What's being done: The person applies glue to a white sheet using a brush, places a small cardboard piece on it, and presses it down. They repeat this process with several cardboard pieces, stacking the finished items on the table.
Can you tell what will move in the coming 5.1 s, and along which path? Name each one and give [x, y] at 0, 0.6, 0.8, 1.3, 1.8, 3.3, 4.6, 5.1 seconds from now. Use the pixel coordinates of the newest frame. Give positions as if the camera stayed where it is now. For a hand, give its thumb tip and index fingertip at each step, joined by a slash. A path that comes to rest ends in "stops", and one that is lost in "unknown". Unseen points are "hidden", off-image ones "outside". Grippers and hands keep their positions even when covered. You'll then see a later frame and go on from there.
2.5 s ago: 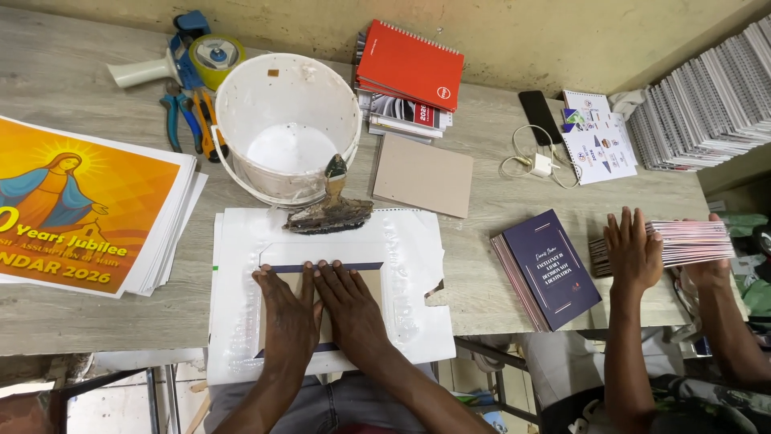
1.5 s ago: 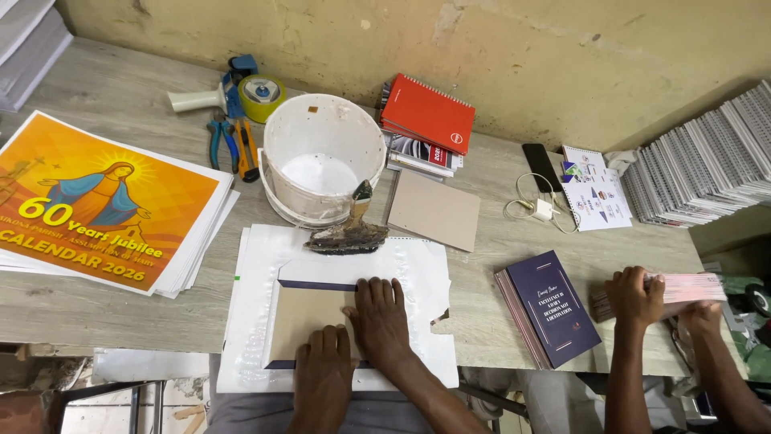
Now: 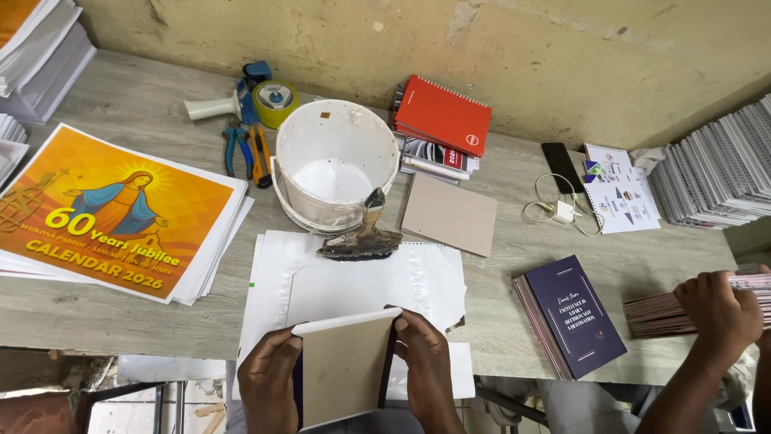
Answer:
cardboard cover with navy paper edges: [345, 368] [345, 370] [346, 374] [331, 376] [327, 375] [344, 367] [339, 342] [340, 343]
left hand: [298, 341]/[300, 330] [301, 356]/[297, 344] [301, 362]/[305, 354] [275, 353]/[272, 341] [277, 346]/[273, 334] [309, 307]/[315, 311] [326, 289]/[324, 268] [325, 287]/[323, 270]
right hand: [398, 320]/[382, 312] [403, 328]/[404, 327] [404, 332]/[406, 331] [394, 327]/[382, 329] [385, 324]/[378, 328] [391, 302]/[386, 309] [391, 295]/[374, 280] [387, 283]/[374, 282]

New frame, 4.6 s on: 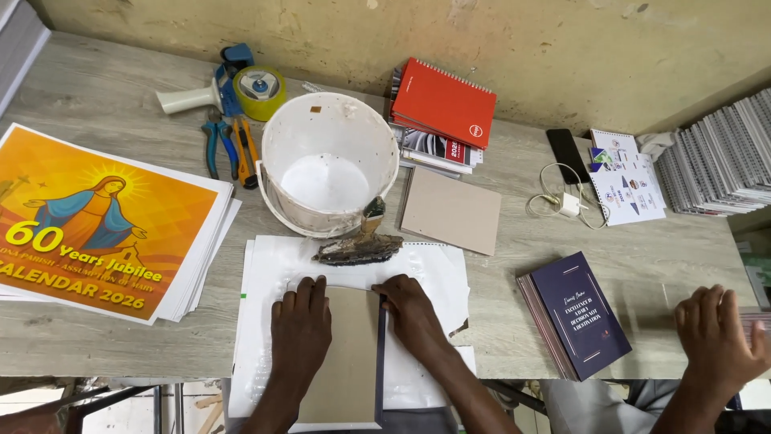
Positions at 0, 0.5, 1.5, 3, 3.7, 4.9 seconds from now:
left hand: [323, 300]/[320, 278] [323, 298]/[320, 280] [310, 307]/[322, 288] [356, 318]/[339, 282] [353, 320]/[332, 291] [343, 323]/[323, 293]
right hand: [392, 303]/[374, 288] [388, 290]/[374, 289] [377, 315]/[376, 291] [364, 324]/[355, 293] [357, 332]/[362, 302] [366, 332]/[372, 303]

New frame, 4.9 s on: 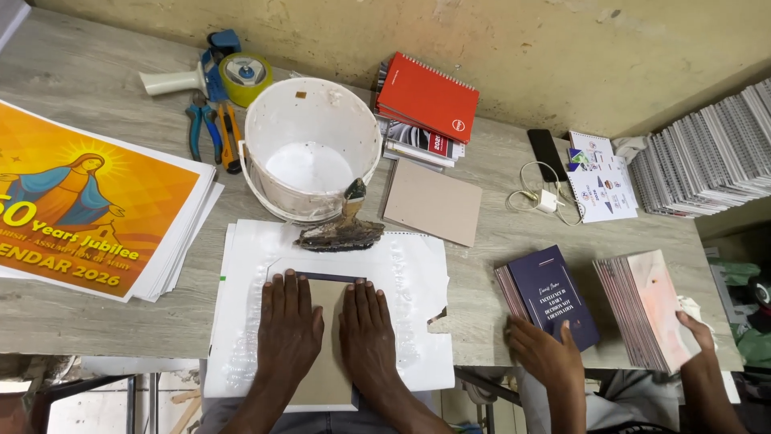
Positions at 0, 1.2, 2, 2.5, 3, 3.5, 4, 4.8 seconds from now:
cardboard cover with navy paper edges: [323, 342] [317, 349] [325, 385] [321, 386] [329, 393] [309, 395] [303, 401] [307, 408]
left hand: [321, 307]/[302, 276] [295, 403]/[275, 393] [269, 365]/[272, 344] [263, 384]/[263, 380] [268, 420]/[275, 386] [244, 383]/[240, 372] [243, 381]/[242, 372] [243, 391]/[269, 373]
right hand: [344, 316]/[350, 287] [344, 297]/[343, 272] [384, 345]/[388, 321] [382, 348]/[383, 350] [384, 346]/[386, 342] [374, 338]/[359, 345] [359, 351]/[350, 355] [361, 351]/[357, 360]

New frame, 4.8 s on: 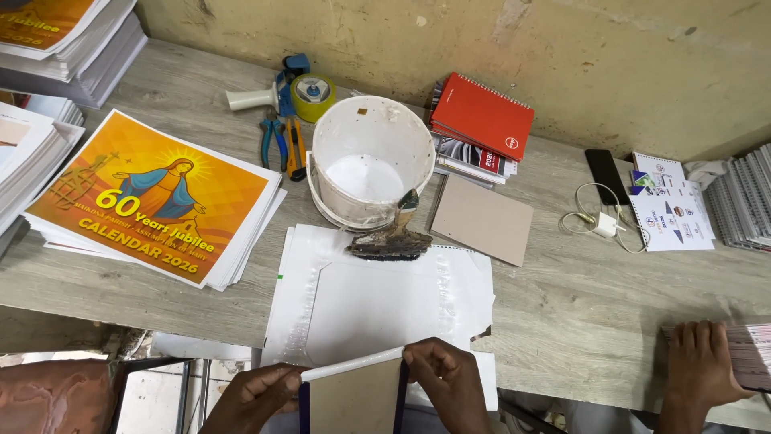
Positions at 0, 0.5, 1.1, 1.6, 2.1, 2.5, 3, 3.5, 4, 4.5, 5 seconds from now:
cardboard cover with navy paper edges: [353, 403] [351, 400] [339, 411] [340, 406] [339, 411] [340, 410] [369, 353] [370, 341] stops
left hand: [296, 378]/[319, 366] [291, 383]/[302, 360] [279, 391]/[274, 389] [279, 382]/[285, 364] [273, 395]/[295, 388] [283, 382]/[297, 374] [332, 283]/[339, 280] [342, 278]/[348, 270] [347, 291]/[352, 273] [348, 288]/[354, 275] [369, 303]/[359, 276]
right hand: [407, 353]/[402, 363] [407, 352]/[401, 360] [396, 373]/[391, 379] [397, 368]/[395, 375] [394, 367]/[391, 377] [395, 367]/[392, 377] [412, 290]/[406, 288] [412, 296]/[409, 272] [412, 297]/[406, 277] [406, 306]/[405, 280] [410, 311]/[399, 281]

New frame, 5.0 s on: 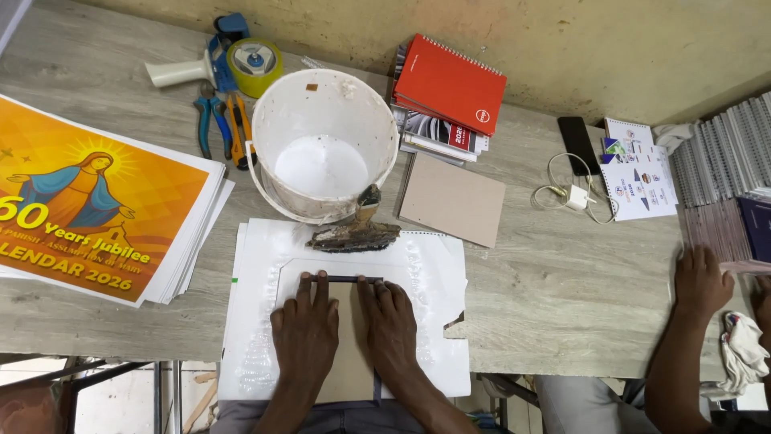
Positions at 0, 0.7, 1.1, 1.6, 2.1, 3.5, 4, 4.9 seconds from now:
cardboard cover with navy paper edges: [341, 342] [341, 339] [337, 340] [337, 337] [340, 337] [564, 302] [558, 305] [558, 305]
left hand: [335, 301]/[321, 274] [343, 306]/[342, 280] [350, 308]/[340, 275] [331, 311]/[324, 287] [320, 311]/[329, 293] [311, 305]/[317, 294] [295, 310]/[301, 295] [279, 315]/[282, 300]
right hand: [379, 306]/[365, 277] [356, 306]/[348, 283] [363, 311]/[353, 280] [366, 321]/[370, 297] [378, 409]/[396, 382] [596, 371]/[606, 363] [540, 341]/[538, 332] [522, 339]/[520, 332]

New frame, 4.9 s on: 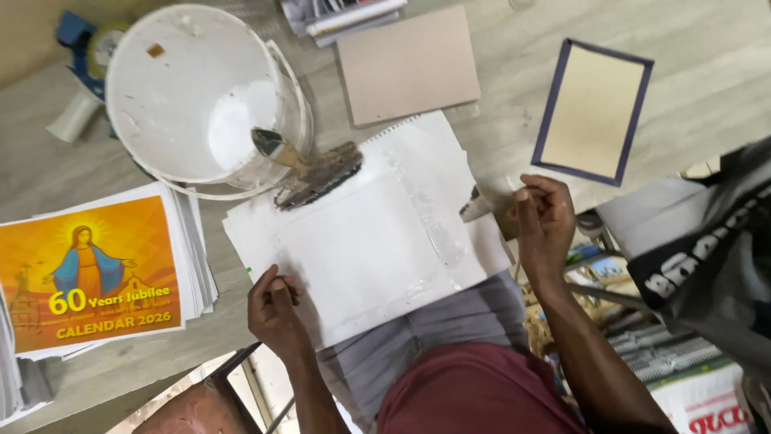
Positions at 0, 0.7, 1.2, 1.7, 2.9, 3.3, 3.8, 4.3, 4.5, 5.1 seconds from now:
wide glue brush with wooden handle: [311, 170] [311, 170] [311, 170] [311, 170] [311, 170] [311, 170] [311, 170] [298, 169] [304, 200] [219, 93]
left hand: [277, 282]/[273, 269] [254, 306]/[256, 290] [259, 304]/[260, 288] [267, 302]/[265, 287] [282, 298]/[282, 282] [283, 297]/[282, 282] [271, 311]/[273, 293] [253, 282]/[253, 266] [253, 285]/[254, 271] [259, 289]/[259, 275]
right hand: [523, 190]/[525, 180] [466, 202]/[471, 191] [442, 223]/[444, 211] [441, 225]/[440, 215] [465, 233]/[460, 225] [461, 229]/[459, 219] [444, 235]/[443, 227] [293, 195]/[290, 157] [300, 213]/[282, 192] [188, 119]/[203, 78]

